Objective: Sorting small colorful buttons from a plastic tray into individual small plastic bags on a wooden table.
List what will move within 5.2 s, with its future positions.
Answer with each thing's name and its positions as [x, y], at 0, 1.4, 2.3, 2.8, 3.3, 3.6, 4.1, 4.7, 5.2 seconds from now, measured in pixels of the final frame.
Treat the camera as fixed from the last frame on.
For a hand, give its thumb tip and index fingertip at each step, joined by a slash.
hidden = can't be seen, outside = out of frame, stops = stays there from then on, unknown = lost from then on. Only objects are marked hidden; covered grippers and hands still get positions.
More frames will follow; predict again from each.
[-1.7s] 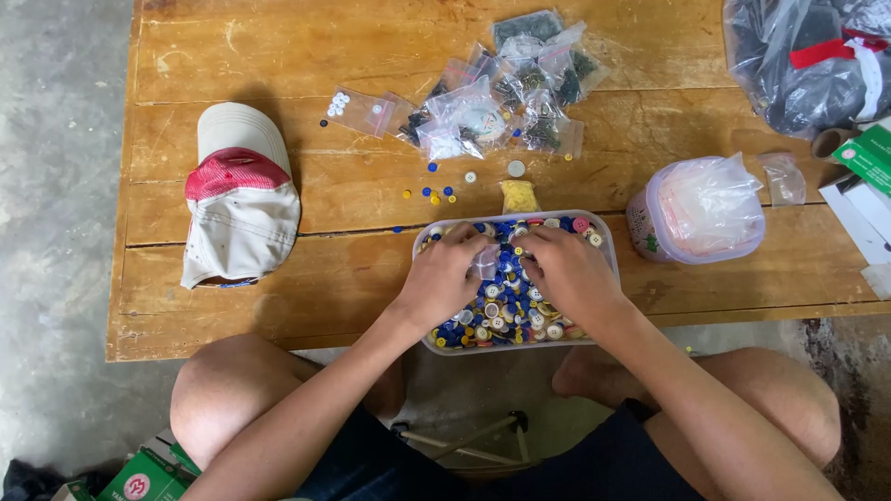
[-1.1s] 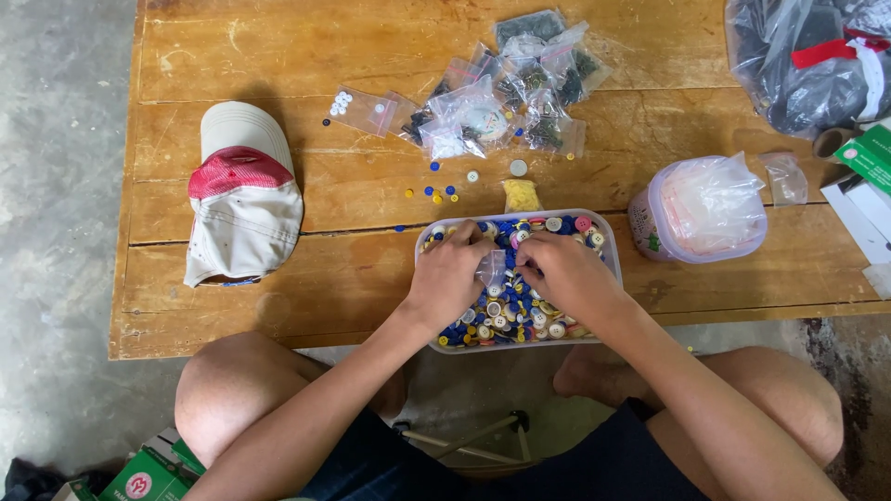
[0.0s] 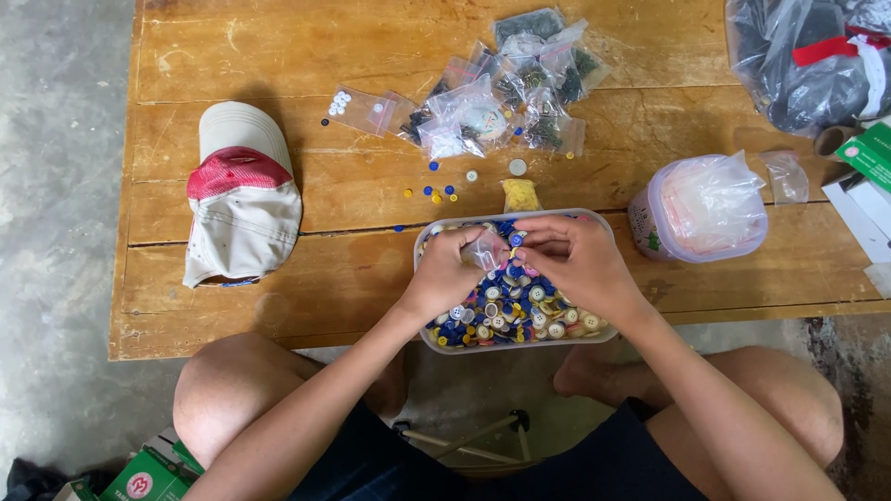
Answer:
small clear zip bag: [483, 250] [478, 241] [435, 197] [441, 202] [449, 214] [454, 215] stops
left hand: [500, 260]/[509, 248] [517, 257]/[504, 235] [455, 192]/[446, 199] [463, 198]/[456, 203] [470, 209]/[461, 209] [477, 212]/[467, 210] [477, 215]/[467, 214] stops
right hand: [521, 254]/[515, 224] [518, 223]/[512, 218] [465, 277]/[460, 261] [464, 267]/[455, 255] [476, 263]/[468, 256] [479, 267]/[474, 260] [469, 265]/[465, 261] [475, 263]/[470, 258] [472, 261]/[473, 258]

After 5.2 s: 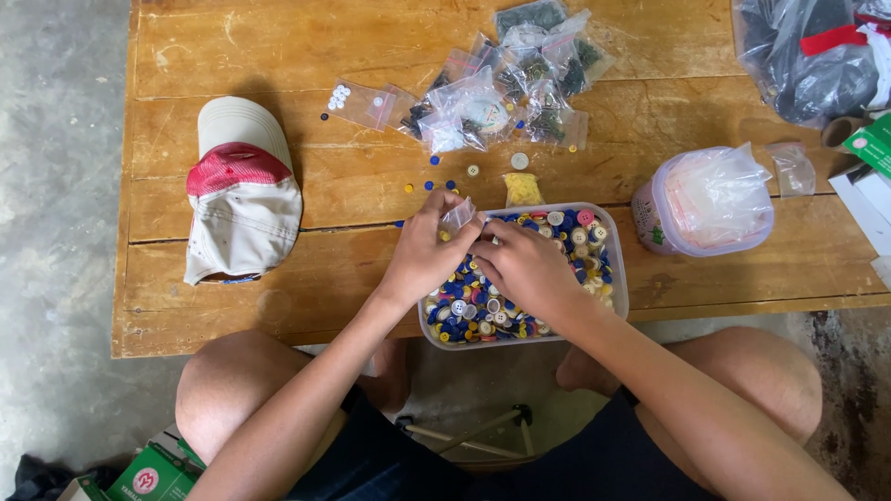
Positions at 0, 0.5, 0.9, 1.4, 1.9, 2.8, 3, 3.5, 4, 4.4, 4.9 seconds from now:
small clear zip bag: [458, 216] [458, 230] [465, 261] [468, 262] [468, 259] [462, 238] [462, 236] [472, 244] [473, 236] [492, 256] [478, 248]
small yellow button: hidden hidden hidden hidden [483, 259] [501, 233] [496, 235] [482, 244] hidden hidden hidden
left hand: [480, 217]/[468, 213] [476, 237]/[469, 239] [457, 270]/[465, 258] [467, 277]/[471, 256] [466, 269]/[475, 259] [497, 236]/[504, 229] [505, 232]/[507, 224] [511, 265]/[495, 254] [500, 250]/[482, 220] [498, 269]/[495, 243] [483, 265]/[485, 241]
right hand: [475, 256]/[476, 254] [491, 253]/[487, 250] [485, 266]/[482, 263] [485, 266]/[489, 264] [489, 266]/[490, 261] [509, 239]/[498, 227] [511, 236]/[504, 225] [497, 240]/[480, 237] [570, 235]/[568, 232] [571, 254]/[562, 235] [515, 264]/[492, 253]

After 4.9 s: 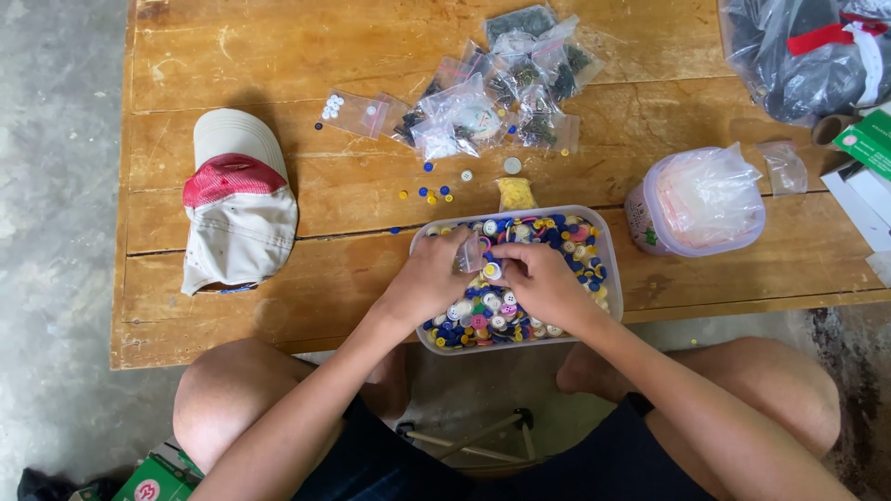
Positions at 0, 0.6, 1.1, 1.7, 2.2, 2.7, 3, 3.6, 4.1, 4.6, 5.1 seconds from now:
small clear zip bag: [471, 253] [460, 256] [463, 277] [463, 276] [464, 265] [462, 253] [464, 254] [474, 284] [473, 281] [468, 273] [477, 284]
small yellow button: hidden hidden hidden [480, 280] [480, 261] [489, 255] hidden hidden hidden hidden hidden
left hand: [476, 269]/[477, 246] [440, 269]/[468, 239] [441, 283]/[474, 261] [443, 284]/[470, 259] [454, 279]/[477, 258] [472, 264]/[483, 253] [483, 266]/[487, 251] [452, 283]/[480, 273] [451, 278]/[477, 268] [442, 277]/[471, 263] [456, 292]/[486, 276]
right hand: [507, 268]/[485, 258] [508, 252]/[491, 236] [490, 287]/[486, 277] [479, 287]/[475, 271] [491, 270]/[479, 261] [501, 260]/[486, 248] [494, 266]/[485, 251] [494, 272]/[484, 272] [495, 279]/[495, 273] [491, 281]/[491, 278] [506, 274]/[505, 265]

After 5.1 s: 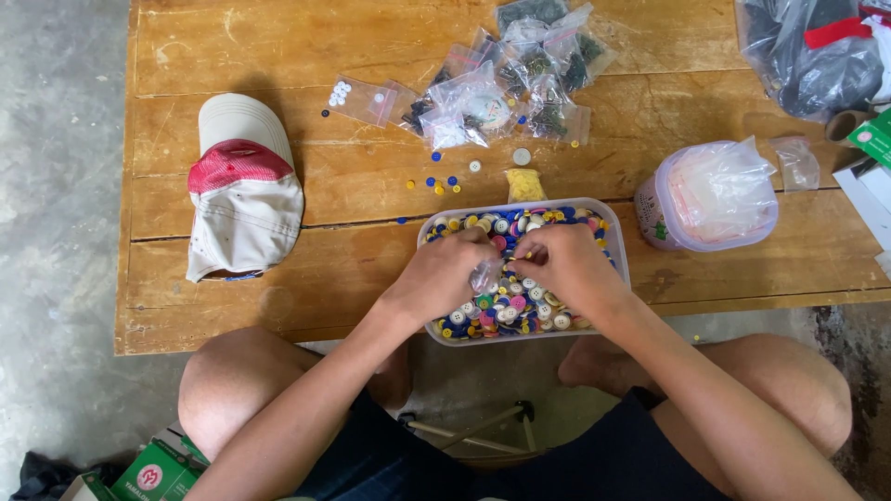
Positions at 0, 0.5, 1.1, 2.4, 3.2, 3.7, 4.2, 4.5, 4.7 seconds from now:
small clear zip bag: [486, 274] [482, 286] [492, 283] [480, 285] [478, 235] [475, 235] [476, 241] [469, 265] [469, 267]
left hand: [465, 282]/[495, 267] [467, 298]/[488, 279] [470, 271]/[485, 269] [464, 294]/[480, 276] [500, 252]/[509, 230] [497, 253]/[503, 235] [489, 253]/[502, 236] [449, 272]/[472, 257] [444, 264]/[468, 255]
right hand: [515, 265]/[515, 256] [521, 276]/[514, 273] [504, 274]/[501, 271] [499, 285]/[494, 275] [516, 249]/[507, 229] [509, 251]/[504, 230] [507, 258]/[500, 242] [498, 269]/[485, 258] [501, 266]/[488, 257]

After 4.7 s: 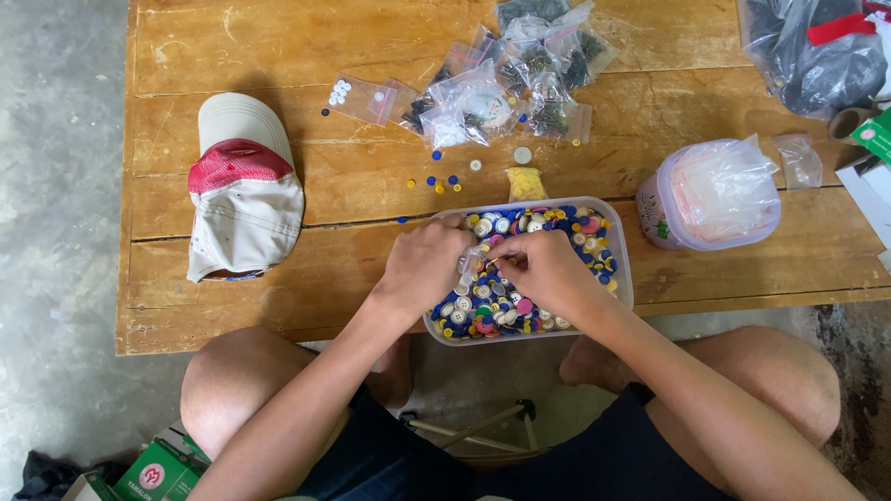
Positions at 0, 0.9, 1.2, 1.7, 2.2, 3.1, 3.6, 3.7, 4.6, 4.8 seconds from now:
small clear zip bag: [469, 267] [485, 265] [491, 267] [495, 271] [492, 272] [481, 243] [481, 233] [481, 230] [492, 247] [493, 251]
small yellow button: hidden hidden hidden hidden hidden [507, 245] [521, 227] [530, 220] [511, 245] hidden
left hand: [443, 264]/[468, 255] [462, 256]/[485, 257] [465, 258]/[487, 253] [472, 252]/[486, 248] [470, 255]/[486, 257] [480, 253]/[503, 235] [523, 248]/[515, 210] [522, 247]/[508, 212] [515, 274]/[500, 252] [514, 271]/[500, 252]
right hand: [501, 266]/[487, 257] [506, 260]/[497, 250] [512, 262]/[503, 254] [513, 260]/[504, 255] [528, 256]/[520, 251] [513, 252]/[504, 240] [536, 233]/[512, 220] [548, 232]/[518, 210] [513, 261]/[499, 247] [507, 260]/[491, 251]

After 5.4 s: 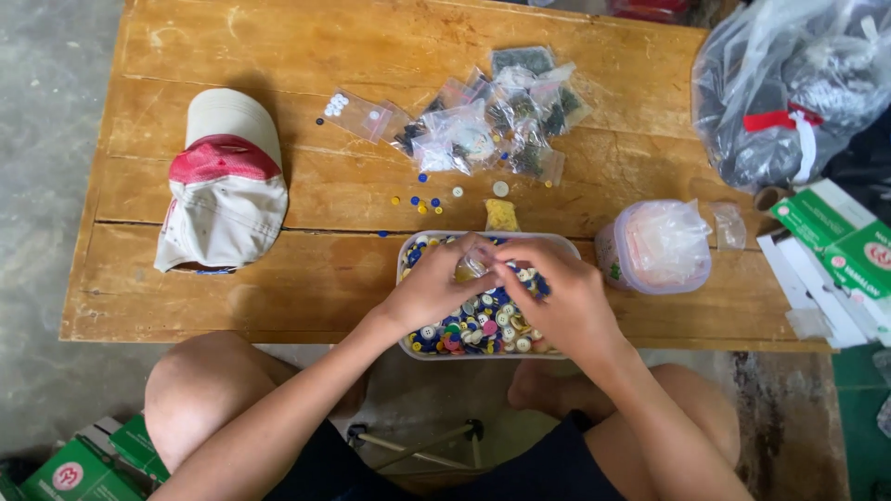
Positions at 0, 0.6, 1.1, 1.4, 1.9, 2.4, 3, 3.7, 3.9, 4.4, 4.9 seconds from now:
small clear zip bag: [476, 262] [467, 174] [473, 202] [483, 210] [482, 253] [487, 267] [478, 275] [486, 254] stops
small yellow button: hidden hidden hidden hidden hidden hidden [489, 286] [502, 268] [505, 264] [515, 253] [510, 255]
left hand: [506, 273]/[501, 255] [508, 175]/[488, 175] [495, 213]/[488, 207] [482, 223]/[494, 200] [484, 269]/[500, 247] [496, 287]/[489, 269] [469, 291]/[489, 265] [487, 272]/[506, 250] [487, 280]/[506, 256] [500, 288]/[500, 261] [516, 283]/[504, 264]
right hand: [504, 265]/[498, 257] [560, 264]/[559, 263] [511, 286]/[513, 286] [514, 262]/[491, 254] [509, 293]/[499, 288] [499, 305]/[504, 296] [491, 298]/[487, 290] [510, 272]/[501, 257] [510, 268]/[504, 257] [521, 264]/[516, 247] [519, 256]/[500, 246]

